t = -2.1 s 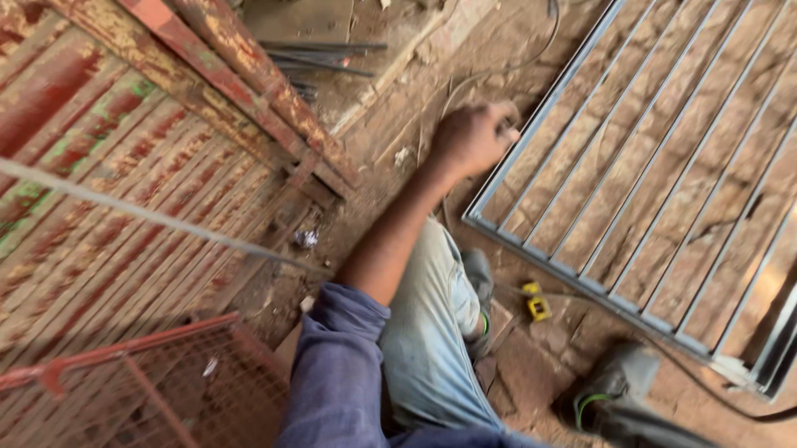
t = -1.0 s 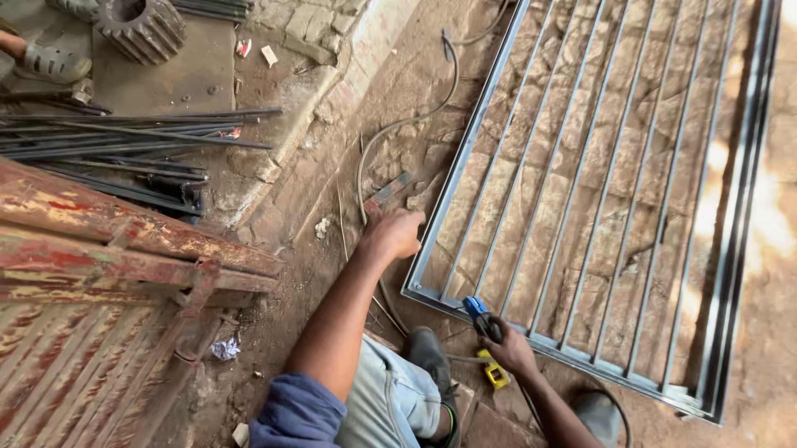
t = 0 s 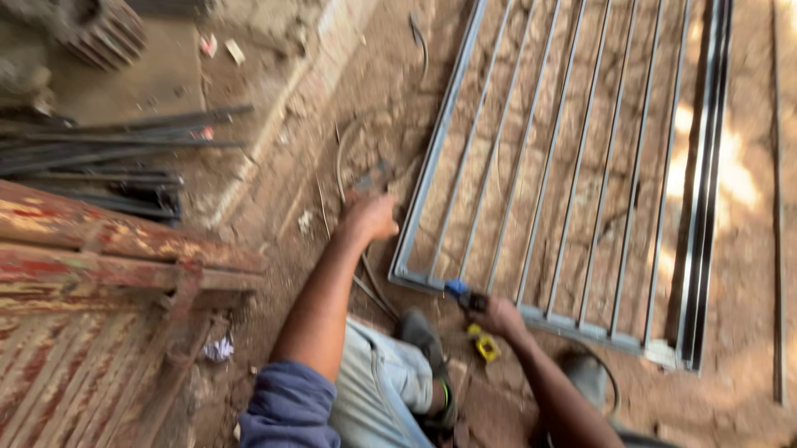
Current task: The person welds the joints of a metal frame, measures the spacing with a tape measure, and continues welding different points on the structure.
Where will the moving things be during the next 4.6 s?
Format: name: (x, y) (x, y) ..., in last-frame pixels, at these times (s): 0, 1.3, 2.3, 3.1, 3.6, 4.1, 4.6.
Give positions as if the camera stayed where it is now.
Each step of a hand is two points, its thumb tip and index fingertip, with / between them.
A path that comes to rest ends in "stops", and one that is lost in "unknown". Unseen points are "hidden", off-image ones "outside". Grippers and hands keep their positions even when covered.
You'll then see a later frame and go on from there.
blue and black electrode holder: (467, 296) (459, 287) (450, 292) (455, 296) (506, 286) (672, 332) (653, 316)
left hand: (391, 227)/(391, 204) (389, 243)/(397, 221) (391, 247)/(399, 223) (399, 251)/(405, 220) (409, 258)/(419, 221) (418, 263)/(427, 239) (453, 259)/(470, 239)
right hand: (466, 315)/(473, 302) (465, 309)/(472, 286) (455, 316)/(459, 287) (453, 319)/(465, 292) (504, 302)/(520, 286) (696, 337)/(678, 319) (671, 314)/(648, 305)

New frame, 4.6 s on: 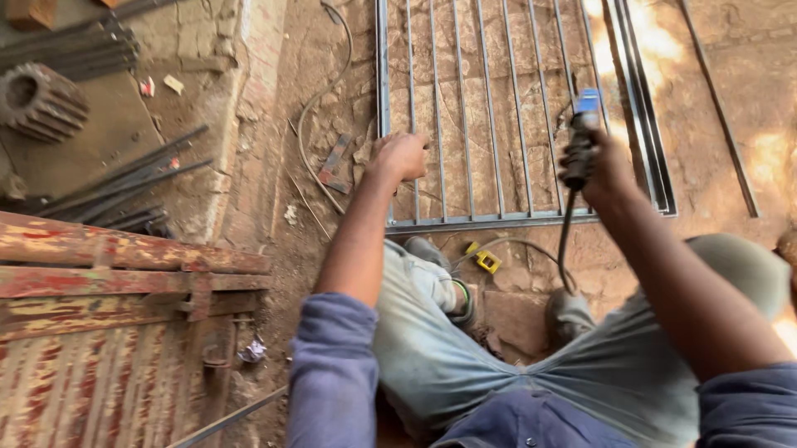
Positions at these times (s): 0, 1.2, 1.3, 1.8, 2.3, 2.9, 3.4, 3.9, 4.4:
blue and black electrode holder: (582, 139) (430, 201) stops
left hand: (414, 166)/(421, 147) (384, 218)/(368, 187) (383, 223)/(366, 195) (382, 230)/(364, 208) stops
right hand: (592, 129)/(576, 134) (439, 214)/(435, 196) (437, 207)/(435, 190) (438, 201)/(435, 200) stops

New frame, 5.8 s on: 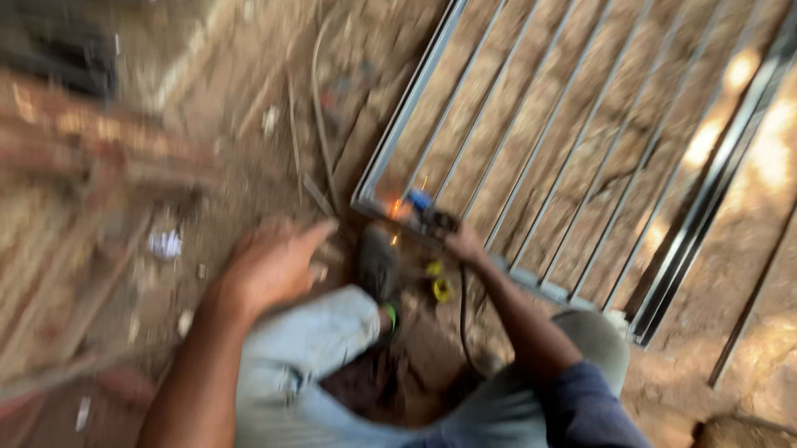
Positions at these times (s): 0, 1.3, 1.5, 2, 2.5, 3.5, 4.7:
blue and black electrode holder: (430, 213) (424, 228) (418, 226) (418, 227) (428, 228) (425, 230) (475, 237)
white welding electrode rod: (321, 202) (321, 202) (321, 202) (321, 202) (321, 202) (310, 184) (309, 151)
left hand: (320, 275)/(328, 224) (331, 283)/(336, 244) (333, 283)/(339, 241) (338, 280)/(338, 229) (319, 239)/(314, 231) (337, 234)/(329, 233) (288, 181)/(292, 181)
right hand: (432, 233)/(437, 213) (423, 249)/(427, 225) (420, 252)/(424, 226) (420, 250)/(425, 228) (429, 247)/(435, 223) (435, 250)/(434, 229) (501, 246)/(478, 243)

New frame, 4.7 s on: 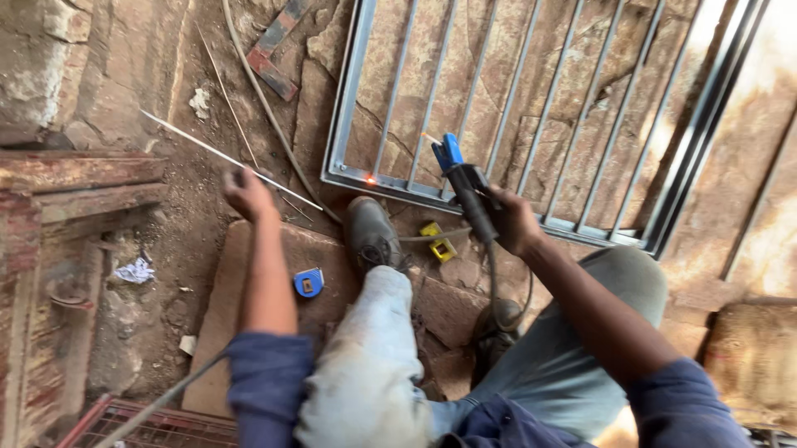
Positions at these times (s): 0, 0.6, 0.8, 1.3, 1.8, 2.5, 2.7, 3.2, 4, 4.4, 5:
blue and black electrode holder: (463, 184) (436, 177) (435, 182) (443, 187) (442, 186) (440, 185) (439, 184) (439, 186) (437, 189) (463, 194) (466, 199)
white welding electrode rod: (232, 161) hidden (309, 239) (315, 210) (325, 211) (317, 215) (326, 216) (330, 214) (331, 208) (346, 222) (398, 206)
left hand: (243, 167)/(247, 165) (280, 244)/(299, 216) (285, 194)/(298, 191) (310, 193)/(316, 188) (320, 196)/(326, 190) (326, 201)/(332, 195) (332, 204)/(337, 192) (316, 203)/(325, 197) (322, 202)/(328, 198) (297, 226)/(311, 219) (315, 232)/(326, 206)
right hand: (494, 190)/(468, 189) (443, 201)/(448, 173) (440, 205)/(445, 177) (447, 215)/(448, 180) (444, 215)/(448, 180) (449, 207)/(448, 185) (449, 206)/(447, 187) (450, 207)/(446, 186) (448, 205)/(447, 187) (476, 216)/(478, 193) (472, 222)/(468, 197)

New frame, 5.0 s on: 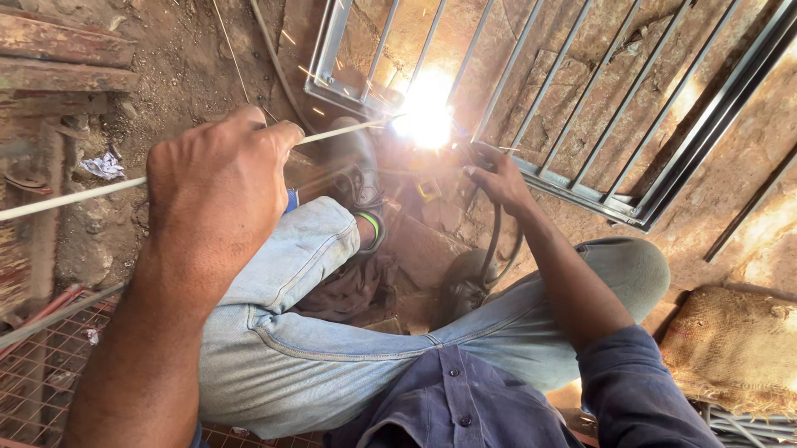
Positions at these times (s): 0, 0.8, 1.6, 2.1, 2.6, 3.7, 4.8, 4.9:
blue and black electrode holder: (468, 147) (465, 148) (464, 145) (464, 146) (459, 135) (670, 175) (654, 172) (653, 168)
white welding electrode rod: (205, 167) (211, 164) (213, 164) (211, 154) (354, 188) hidden hidden hidden
small yellow plastic tool with window: (426, 185) (426, 185) (426, 185) (426, 185) (426, 185) (467, 162) hidden hidden
left hand: (273, 164)/(289, 136) (268, 154)/(287, 138) (269, 163)/(285, 142) (288, 153)/(276, 136) (364, 200)/(360, 196) (456, 162)/(468, 117) unknown
right hand: (469, 173)/(471, 145) (463, 175)/(471, 147) (462, 168)/(467, 144) (458, 170)/(467, 144) (457, 165)/(465, 142) (698, 194)/(672, 171) (681, 184)/(647, 161) (679, 183)/(652, 160)

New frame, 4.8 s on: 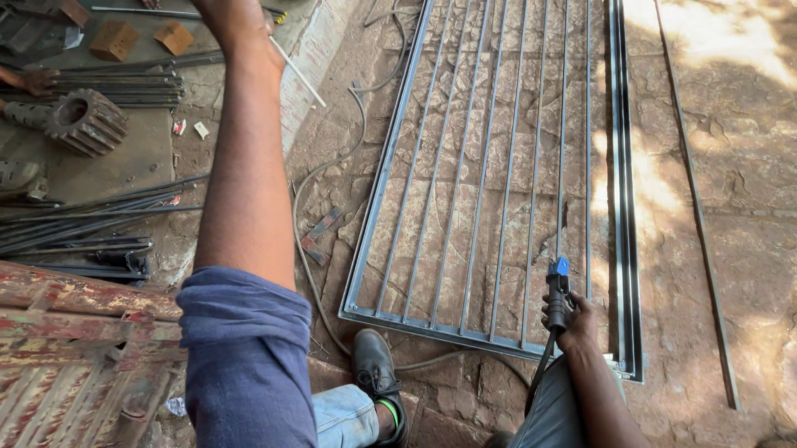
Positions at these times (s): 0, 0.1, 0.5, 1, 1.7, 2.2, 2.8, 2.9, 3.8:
blue and black electrode holder: (558, 292) (557, 291) (559, 294) (569, 289) (475, 249) (463, 239) (459, 249) (457, 247) (487, 255)
white welding electrode rod: (280, 50) (286, 43) (298, 50) hidden hidden (403, 200) (353, 210) (375, 219) (373, 277)
small yellow plastic tool with window: hidden hidden hidden (399, 96) (423, 252) (428, 253) (436, 279) (433, 272) (400, 227)
left hand: outside outside outside (392, 86)/(384, 76) (432, 238)/(424, 231) (433, 243)/(400, 210) (361, 220)/(350, 220) (401, 234)/(374, 220) (396, 224)/(391, 226)
right hand: (573, 291)/(552, 289) (573, 291)/(556, 290) (574, 291)/(554, 287) (572, 291)/(561, 282) (456, 262)/(457, 251) (449, 245)/(446, 243) (448, 275)/(444, 270) (445, 267)/(443, 264) (468, 268)/(472, 253)

